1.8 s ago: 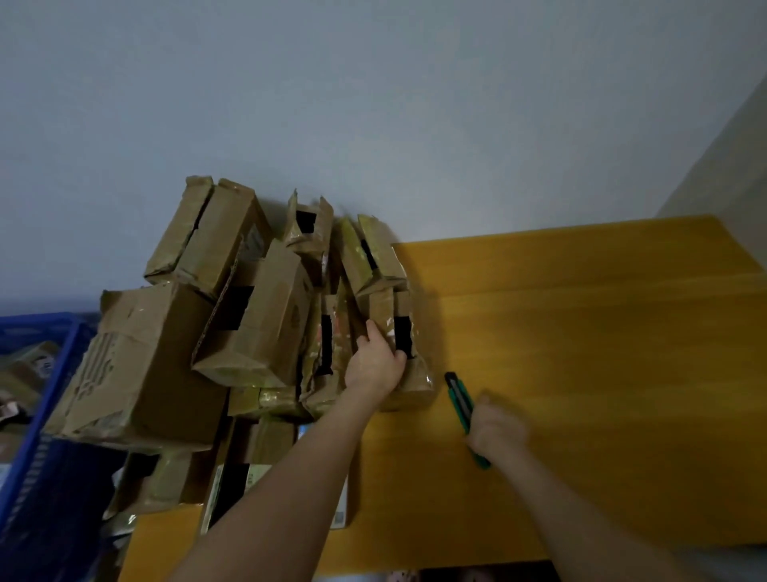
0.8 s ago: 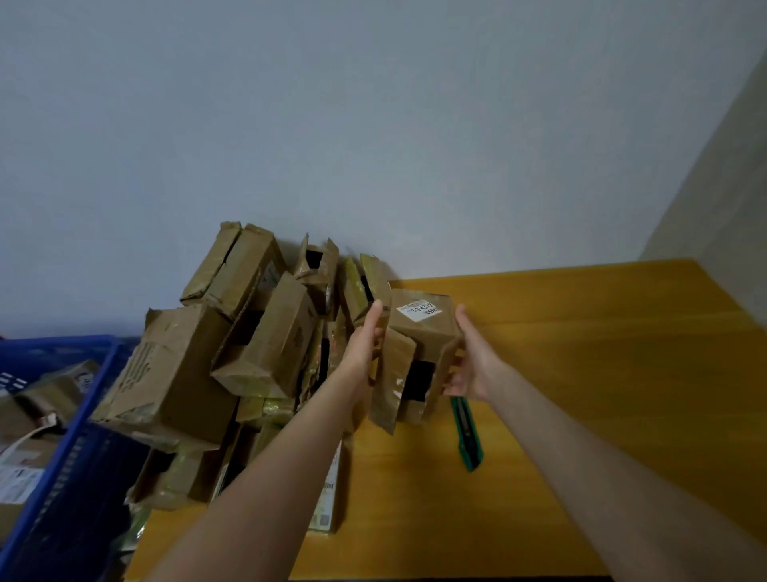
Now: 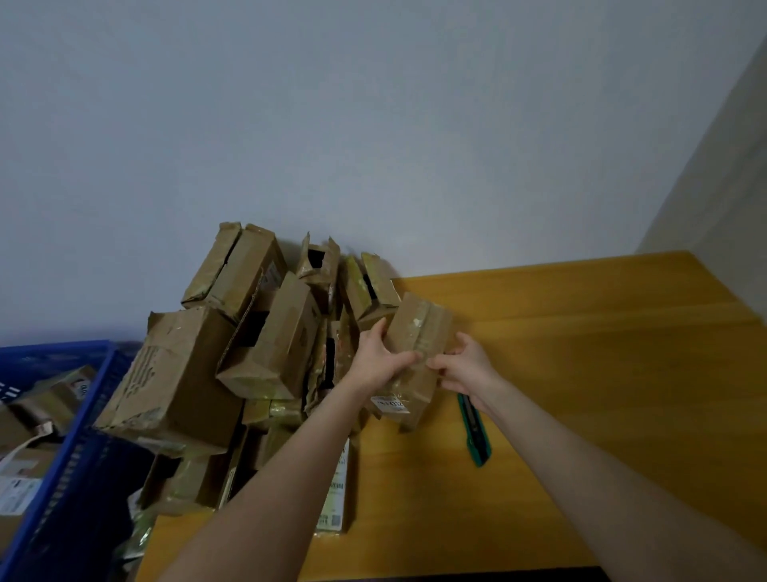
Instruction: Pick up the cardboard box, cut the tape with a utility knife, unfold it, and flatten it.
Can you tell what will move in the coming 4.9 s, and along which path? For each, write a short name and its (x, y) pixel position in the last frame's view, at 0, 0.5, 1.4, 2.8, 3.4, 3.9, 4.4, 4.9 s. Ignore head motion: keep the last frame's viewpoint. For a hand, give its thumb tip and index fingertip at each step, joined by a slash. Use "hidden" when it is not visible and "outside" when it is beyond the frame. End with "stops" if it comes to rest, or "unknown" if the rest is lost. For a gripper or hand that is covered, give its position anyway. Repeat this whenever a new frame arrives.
small taped cardboard box: (411, 358) (411, 391) (410, 400) (447, 372) (420, 393) stops
green and black utility knife: (472, 422) (469, 418) (460, 357) (496, 358) (502, 407) (515, 422) (508, 413) (503, 420)
left hand: (430, 356)/(389, 317) (438, 409)/(404, 350) (428, 422)/(386, 360) (460, 403)/(416, 336) (432, 420)/(433, 354) stops
right hand: (423, 367)/(449, 334) (459, 423)/(480, 411) (456, 370)/(457, 357) (487, 347)/(485, 352) (493, 394)/(494, 392) (501, 409)/(494, 394) (502, 407)/(496, 395) (498, 417)/(494, 408)

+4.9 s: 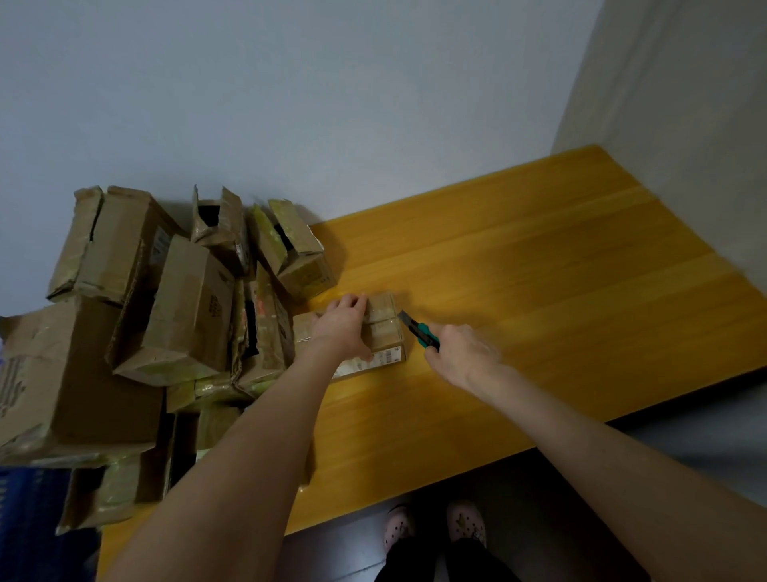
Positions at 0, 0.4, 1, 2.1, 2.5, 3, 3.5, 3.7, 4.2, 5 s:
small taped cardboard box: (355, 335) (354, 341) (357, 356) (360, 337) (346, 329) (352, 331) (354, 331) (353, 329) (356, 331) (359, 323)
green and black utility knife: (435, 343) (452, 352) (399, 333) (399, 332) (384, 321) (379, 330) (379, 331) (379, 329) (386, 343) (387, 344)
left hand: (369, 358)/(362, 292) (378, 348)/(354, 293) (365, 332)/(334, 329) (350, 308)/(318, 288) (335, 300)/(306, 280) (339, 299)/(312, 282) (312, 284)/(316, 284) (313, 278)/(315, 279) (324, 287)/(320, 287) (322, 278)/(322, 281)
right hand: (431, 342)/(428, 333) (432, 339)/(440, 338) (377, 336)/(397, 325) (389, 321)/(391, 324) (374, 312)/(378, 309) (372, 330)/(374, 296) (373, 331)/(374, 296) (373, 327)/(376, 292) (378, 340)/(381, 304) (375, 332)/(376, 302)

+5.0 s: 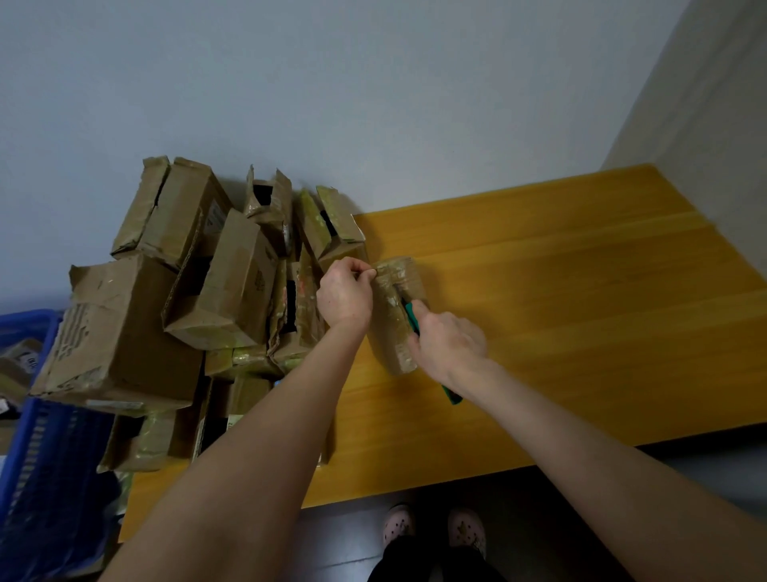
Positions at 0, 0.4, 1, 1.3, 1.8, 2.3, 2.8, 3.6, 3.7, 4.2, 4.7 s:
small taped cardboard box: (397, 313) (393, 314) (394, 311) (397, 312) (398, 312) (398, 312) (399, 307) (402, 310) (402, 310) (401, 314) (388, 298)
green and black utility knife: (423, 336) (420, 334) (423, 340) (431, 340) (429, 332) (427, 334) (439, 339) (439, 352) (437, 351) (443, 374) (496, 374)
left hand: (366, 265)/(365, 269) (357, 268)/(357, 269) (356, 264)/(358, 267) (361, 263)/(362, 265) (361, 263)/(362, 266) (360, 262)/(361, 266) (358, 261)/(359, 265) (362, 263)/(363, 266) (362, 262)/(362, 265) (354, 268)/(352, 271) (337, 257)/(333, 261)
right hand: (414, 323)/(416, 295) (420, 325)/(419, 293) (411, 329)/(420, 301) (422, 338)/(421, 306) (426, 331)/(430, 321) (428, 341)/(431, 332) (432, 338)/(440, 325) (432, 346)/(435, 334) (432, 348)/(435, 337) (443, 378)/(444, 360) (487, 367)/(493, 351)

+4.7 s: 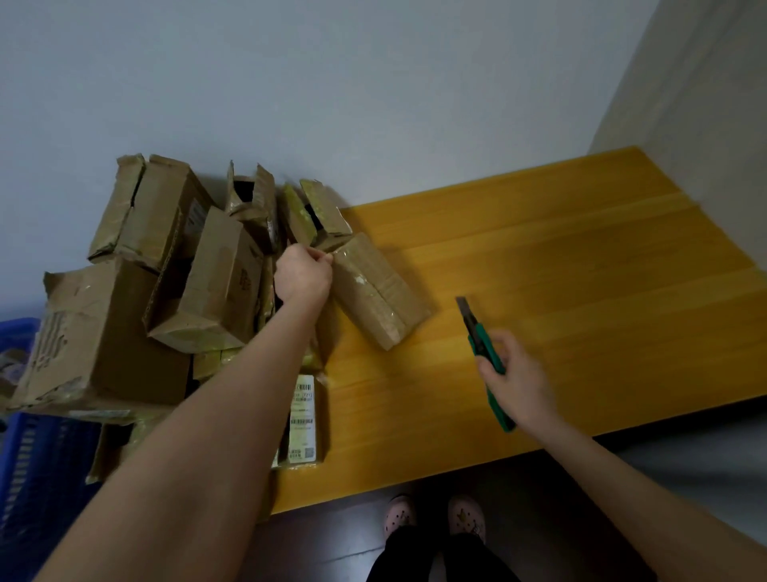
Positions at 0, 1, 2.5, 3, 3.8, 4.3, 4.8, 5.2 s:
small taped cardboard box: (376, 292) (372, 298) (377, 305) (396, 321) (393, 347) (393, 358) stops
green and black utility knife: (488, 364) (440, 310) (465, 352) (470, 337) (462, 347) (456, 354) stops
left hand: (323, 252)/(319, 256) (380, 331)/(396, 257) (400, 333)/(392, 269) (421, 307)/(374, 267) (386, 326)/(359, 310) (386, 349)/(361, 332) (397, 344)/(352, 304) (386, 342)/(363, 324)
right hand: (478, 357)/(484, 341) (437, 301)/(441, 303) (450, 347)/(453, 323) (461, 326)/(475, 323) (396, 316)/(415, 312) (384, 332)/(406, 341) (420, 321)/(416, 333) (426, 324)/(419, 328)

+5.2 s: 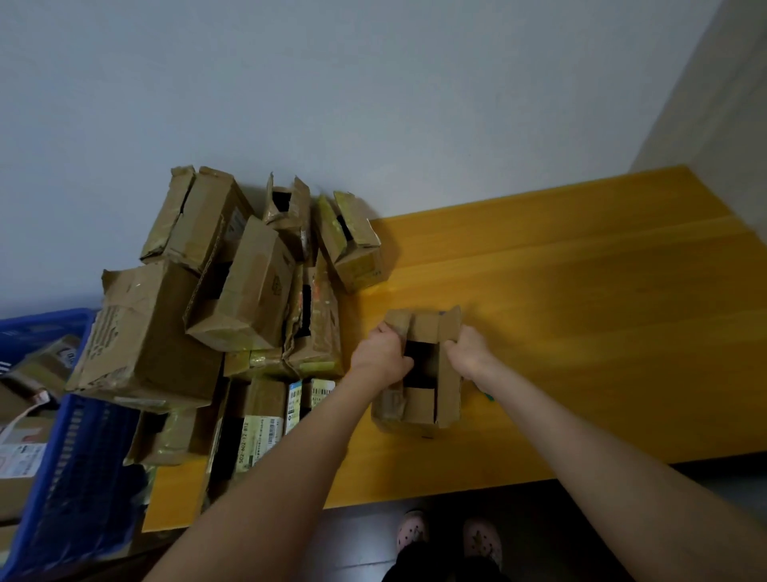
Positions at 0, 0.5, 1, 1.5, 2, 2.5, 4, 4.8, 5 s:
small taped cardboard box: (418, 370) (412, 362) (414, 313) (433, 306) (417, 303) (430, 310) (434, 301) (455, 296) (456, 297)
left hand: (408, 355)/(386, 335) (400, 322)/(399, 331) (392, 278)/(364, 236) (381, 305)/(377, 277) (369, 282)/(373, 289) (408, 327)/(370, 252) (383, 263)/(382, 283) (394, 288)/(408, 284) (410, 296)/(384, 315)
right hand: (448, 340)/(441, 343) (441, 348)/(458, 289) (468, 293)/(469, 319) (496, 298)/(487, 300) (478, 325)/(475, 308) (480, 276)/(478, 281) (443, 306)/(469, 296) (522, 286)/(519, 272) (517, 283)/(511, 264)

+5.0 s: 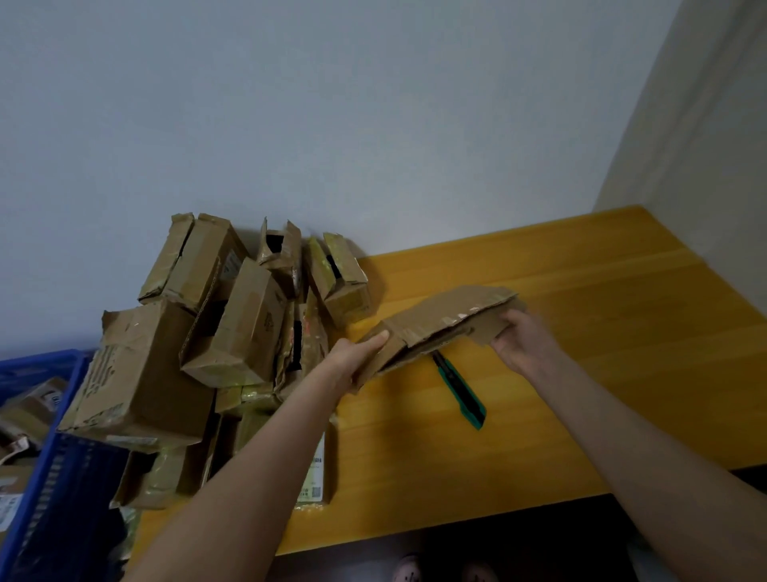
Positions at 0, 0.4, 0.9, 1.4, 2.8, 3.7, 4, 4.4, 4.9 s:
small taped cardboard box: (437, 329) (425, 353) (409, 382) (403, 383) (413, 399) (413, 401) (424, 401) (500, 337) (595, 256)
left hand: (395, 329)/(371, 348) (378, 348)/(342, 327) (463, 437)/(441, 358) (441, 406)/(444, 367) (411, 385)/(394, 357) (395, 406)/(361, 380) (389, 396)/(345, 376) (455, 335)/(434, 324) (549, 269)/(527, 247)
right hand: (492, 315)/(485, 298) (478, 344)/(490, 342) (462, 372)/(469, 366) (482, 386)/(486, 377) (411, 380)/(416, 354) (436, 388)/(440, 358) (444, 397)/(472, 365) (536, 323)/(569, 291) (611, 267)/(635, 232)

